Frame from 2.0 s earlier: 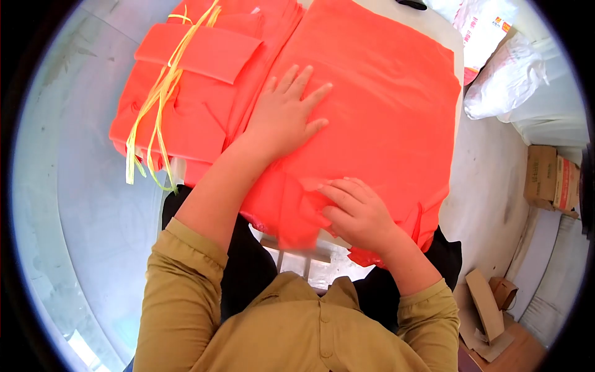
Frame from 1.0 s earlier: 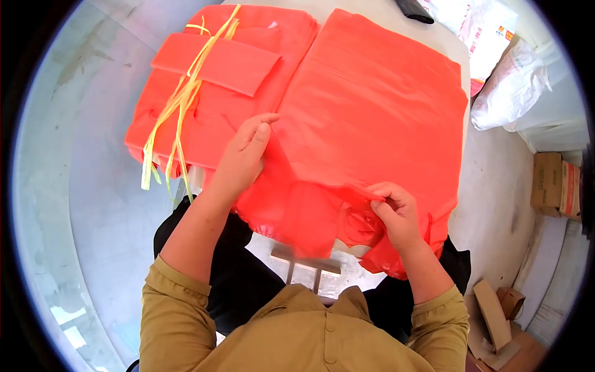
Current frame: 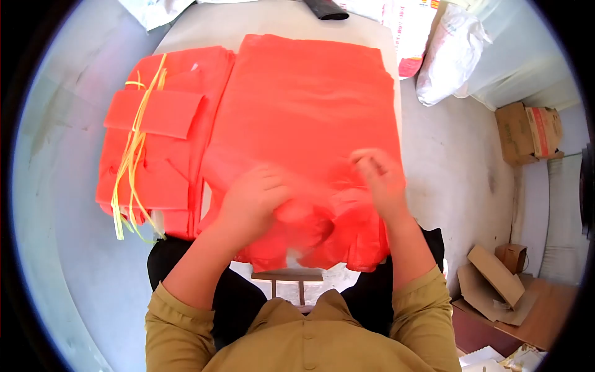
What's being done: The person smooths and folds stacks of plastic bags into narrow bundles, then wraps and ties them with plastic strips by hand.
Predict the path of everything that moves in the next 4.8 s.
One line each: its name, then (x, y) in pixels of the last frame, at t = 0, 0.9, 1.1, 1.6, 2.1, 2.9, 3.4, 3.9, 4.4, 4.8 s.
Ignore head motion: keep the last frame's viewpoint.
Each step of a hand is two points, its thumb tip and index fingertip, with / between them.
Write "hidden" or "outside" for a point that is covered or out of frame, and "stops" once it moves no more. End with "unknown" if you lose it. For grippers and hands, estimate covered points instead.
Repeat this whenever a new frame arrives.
red plastic bag: (305, 144) (318, 143) (319, 142) (319, 144) (318, 144) (324, 139) (322, 134) (355, 172) (421, 231) (333, 153)
left hand: (276, 203)/(286, 195) (271, 205)/(286, 197) (274, 205)/(287, 196) (278, 208)/(288, 198) (277, 208)/(289, 199) (285, 192)/(285, 181) (266, 194)/(259, 184) (238, 223)/(232, 208) (328, 274)/(335, 261) (289, 243)/(296, 245)
right hand: (358, 165)/(351, 158) (359, 181)/(369, 157) (362, 180)/(372, 156) (348, 186)/(350, 156) (356, 171)/(362, 148) (390, 164)/(389, 145) (382, 145)/(382, 128) (431, 166)/(431, 152) (490, 117)/(482, 107) (313, 71)/(315, 71)

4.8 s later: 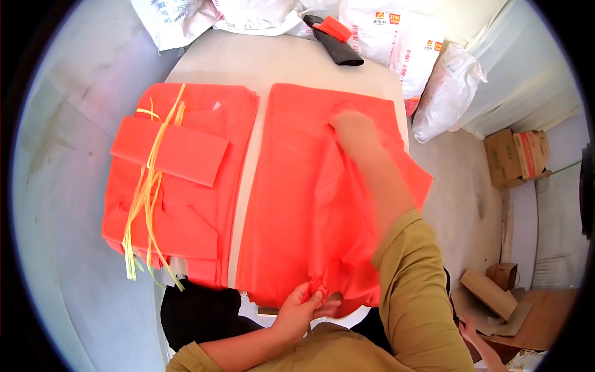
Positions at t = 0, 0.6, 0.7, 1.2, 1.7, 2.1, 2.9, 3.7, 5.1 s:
red plastic bag: (358, 209) (320, 207) (319, 205) (317, 194) (318, 194) (328, 194) (322, 206) (334, 215) (334, 220)
left hand: (319, 289)/(324, 291) (318, 295)/(323, 296) (319, 294)/(325, 295) (319, 293)/(324, 295) (320, 293)/(325, 295) (324, 291)/(331, 292) (326, 283)/(333, 279) (307, 280)/(326, 282) (327, 282)/(341, 287)
right hand: (337, 125)/(338, 124) (284, 143)/(281, 143) (273, 144)/(267, 140) (331, 130)/(339, 113) (341, 131)/(350, 119) (360, 120)/(363, 115) (299, 197)/(306, 150) (355, 236)/(362, 205) (385, 267)/(389, 248)

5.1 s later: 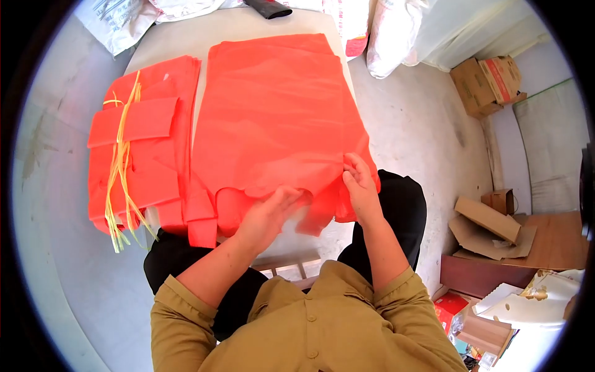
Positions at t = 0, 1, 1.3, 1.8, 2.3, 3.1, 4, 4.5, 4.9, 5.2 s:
red plastic bag: (274, 130) (275, 130) (271, 130) (283, 161) (454, 197) (269, 128) (265, 123) (271, 128) stops
left hand: (278, 188)/(296, 193) (307, 205)/(317, 186) (302, 184)/(311, 164) (303, 228)/(317, 210) (382, 271)/(400, 264) (231, 182)/(246, 177) (259, 194)/(265, 194) (269, 193)/(278, 192) (273, 189)/(283, 189) (280, 191)/(296, 188)
right hand: (345, 173)/(346, 155) (337, 178)/(347, 153) (337, 168)/(346, 144) (350, 127)/(348, 115) (518, 147)/(511, 132) (214, 91)/(230, 89) (246, 106)/(247, 84) (335, 175)/(327, 178) (352, 171)/(350, 163) (353, 172)/(353, 161)

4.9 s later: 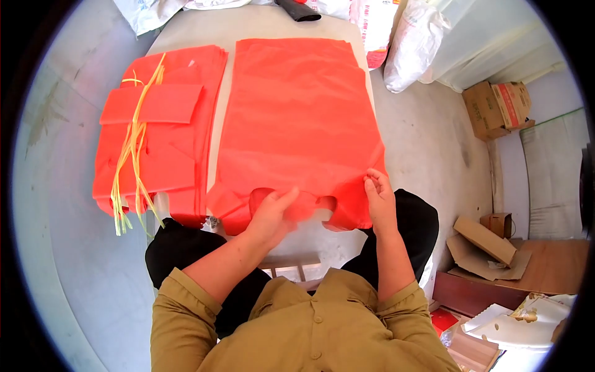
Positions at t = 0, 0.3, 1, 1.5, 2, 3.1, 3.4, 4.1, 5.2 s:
red plastic bag: (297, 128) (298, 128) (303, 131) (305, 141) (305, 135) (302, 122) (300, 120) (288, 127) (293, 127)
left hand: (293, 189)/(302, 190) (299, 192)/(314, 190) (337, 204)/(340, 199) (355, 236)/(356, 236) (309, 193)/(329, 206) (290, 179)/(298, 164) (268, 169)/(278, 154) (222, 179)/(214, 162) (228, 210)/(230, 202)
right hand: (368, 180)/(366, 172) (368, 181)/(368, 170) (378, 179)/(373, 170) (372, 210)/(367, 197) (359, 184)/(353, 176) (318, 180)/(313, 173) (308, 186)/(294, 177) stops

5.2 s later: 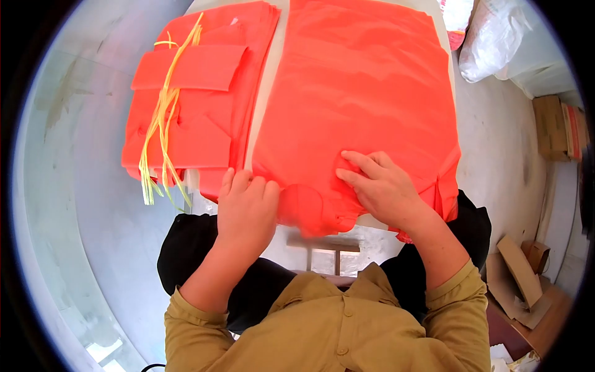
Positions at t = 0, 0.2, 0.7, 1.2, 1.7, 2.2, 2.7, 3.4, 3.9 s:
red plastic bag: (358, 112) (359, 111) (370, 109) (379, 108) (374, 105) stops
left hand: (263, 203)/(267, 195) (255, 205)/(258, 202) (294, 209)/(301, 198) (343, 170)/(371, 151) (336, 171)/(348, 137) (342, 176)/(351, 166) (343, 180)/(353, 172) (344, 178)/(358, 156) (337, 176)/(345, 168)
right hand: (363, 185)/(345, 173) (362, 185)/(345, 172) (361, 186)/(346, 173) (366, 188)/(351, 167) (370, 173)/(364, 148) (367, 182)/(365, 175) (355, 221)/(353, 216) (365, 181)/(372, 179) (368, 193)/(362, 177)

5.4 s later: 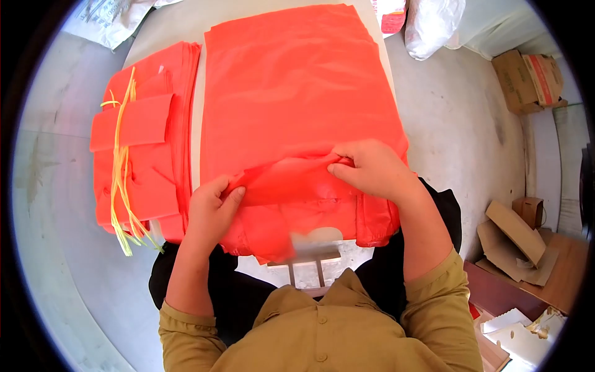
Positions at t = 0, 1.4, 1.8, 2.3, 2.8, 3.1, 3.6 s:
red plastic bag: (299, 112) (299, 107) (297, 104) (297, 101) stops
left hand: (239, 193)/(233, 192) (231, 177)/(223, 176) (231, 172)/(221, 170) (226, 173)/(219, 175) (225, 167)/(219, 168) (222, 166)/(213, 160) (221, 163)/(213, 158)
right hand: (338, 168)/(334, 160) (370, 156)/(373, 151) (368, 148)/(371, 149) (369, 145)/(374, 146) (370, 139)/(374, 139) stops

